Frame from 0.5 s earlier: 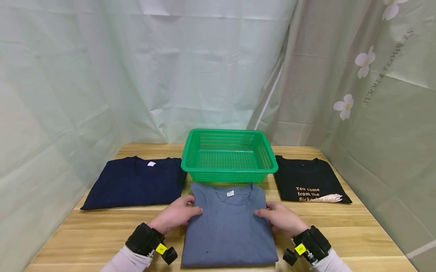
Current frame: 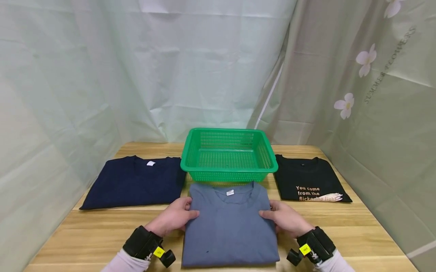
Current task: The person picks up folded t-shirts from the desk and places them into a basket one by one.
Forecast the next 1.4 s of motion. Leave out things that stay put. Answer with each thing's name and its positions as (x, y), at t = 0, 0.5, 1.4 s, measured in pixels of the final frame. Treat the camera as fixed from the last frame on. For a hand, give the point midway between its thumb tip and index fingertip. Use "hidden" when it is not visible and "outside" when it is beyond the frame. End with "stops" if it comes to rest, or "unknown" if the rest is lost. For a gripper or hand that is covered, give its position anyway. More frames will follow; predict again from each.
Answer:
gray-blue folded t-shirt: (230, 224) (232, 223) (233, 213)
left hand: (190, 207) (190, 207) (190, 191)
right hand: (250, 212) (254, 207) (259, 196)

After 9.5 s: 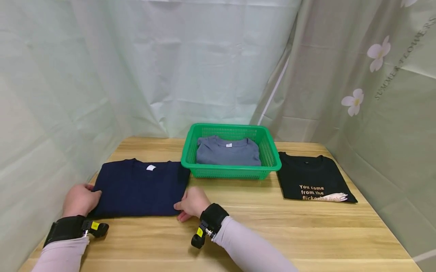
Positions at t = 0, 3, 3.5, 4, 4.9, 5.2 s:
navy blue folded t-shirt: (139, 189) (128, 216) (123, 211) (119, 204) (158, 186) (175, 182)
left hand: (86, 192) (83, 206) unknown
right hand: (169, 209) (167, 203) (161, 200) (162, 191) (198, 175) (212, 171)

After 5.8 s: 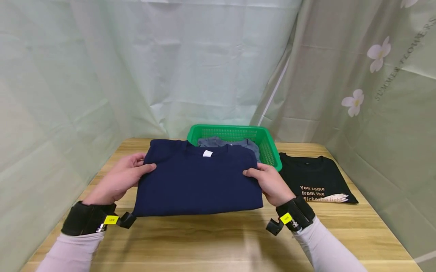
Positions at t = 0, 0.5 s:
navy blue folded t-shirt: (200, 180) (217, 177)
left hand: (149, 164) (165, 161)
right hand: (236, 172) (249, 170)

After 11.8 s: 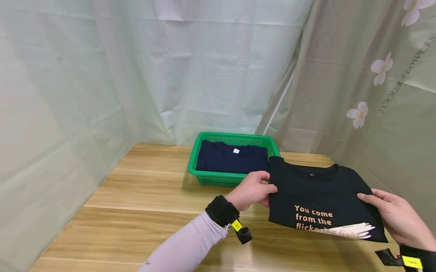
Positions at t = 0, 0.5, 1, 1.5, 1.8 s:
black folded t-shirt with printed text: (322, 199) (296, 196) (271, 194) (250, 189) (243, 181)
left hand: (269, 189) (245, 185) (223, 181) (204, 181) (199, 175)
right hand: (355, 191) (324, 192) (298, 190) (279, 185) (270, 178)

